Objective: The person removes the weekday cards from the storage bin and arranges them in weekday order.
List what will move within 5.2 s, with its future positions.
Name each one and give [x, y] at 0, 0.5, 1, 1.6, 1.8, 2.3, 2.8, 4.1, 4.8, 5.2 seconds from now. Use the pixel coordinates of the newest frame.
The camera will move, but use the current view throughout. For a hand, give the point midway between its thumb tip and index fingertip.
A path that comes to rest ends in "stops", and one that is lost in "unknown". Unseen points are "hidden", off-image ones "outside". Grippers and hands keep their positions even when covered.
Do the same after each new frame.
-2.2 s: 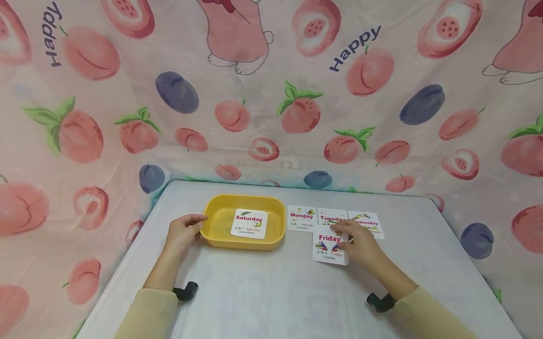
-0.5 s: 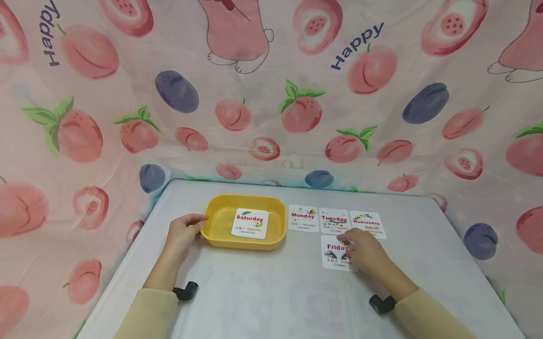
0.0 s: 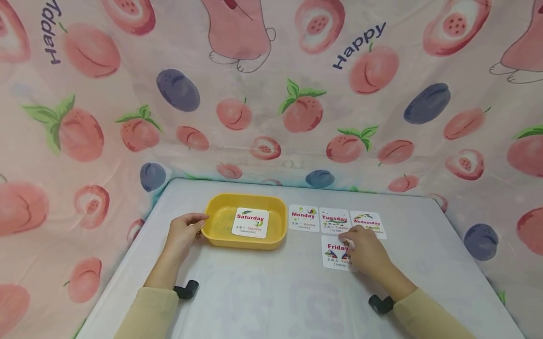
right hand: [344, 244] [341, 234] [329, 230] [311, 230] [304, 230] [290, 220] [273, 216] [250, 215] [251, 218] [252, 219]

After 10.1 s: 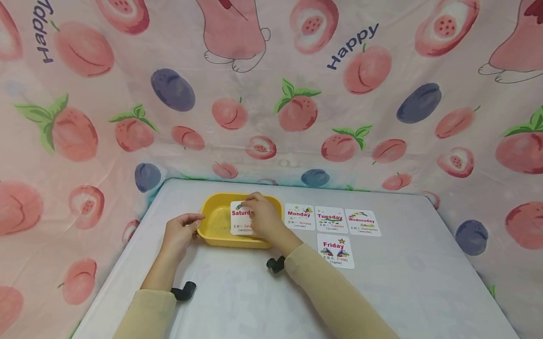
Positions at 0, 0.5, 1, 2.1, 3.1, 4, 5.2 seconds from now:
Saturday card: [247, 218] [252, 213] [266, 210] [304, 221] [349, 236] [372, 251] [373, 253]
right hand: [248, 209] [254, 203] [268, 201] [307, 210] [354, 226] [373, 241] [373, 246]

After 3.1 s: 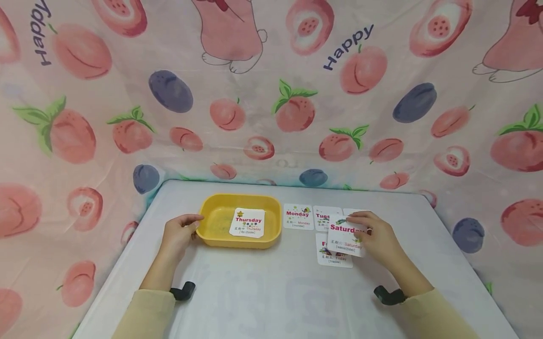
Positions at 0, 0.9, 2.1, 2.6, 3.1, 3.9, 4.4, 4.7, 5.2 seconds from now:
Saturday card: [347, 235] [370, 250] stops
right hand: [352, 225] [371, 240] [371, 245] [371, 245] [361, 234] [327, 216] [305, 206] [288, 205] [262, 208]

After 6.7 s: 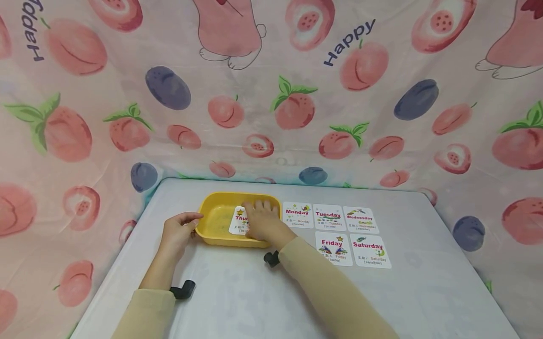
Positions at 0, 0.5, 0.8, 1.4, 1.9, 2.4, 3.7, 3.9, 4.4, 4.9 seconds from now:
right hand: [245, 219] [246, 218] [245, 218] [246, 218] [247, 219] [246, 219] [245, 218] [245, 215] [247, 208] [246, 207]

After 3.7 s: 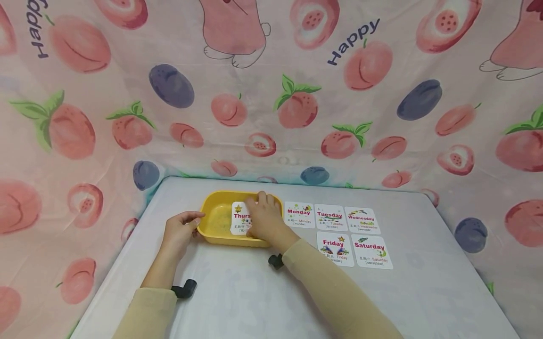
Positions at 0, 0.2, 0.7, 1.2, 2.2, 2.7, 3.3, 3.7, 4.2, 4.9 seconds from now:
Thursday card: [248, 218] [247, 217] [247, 217] [246, 217] [249, 212] [259, 213] [276, 216] [290, 221] [302, 234] [299, 246]
right hand: [247, 217] [247, 214] [249, 208] [248, 207] [252, 201] [263, 201] [280, 209] [294, 214] [306, 226] [302, 237]

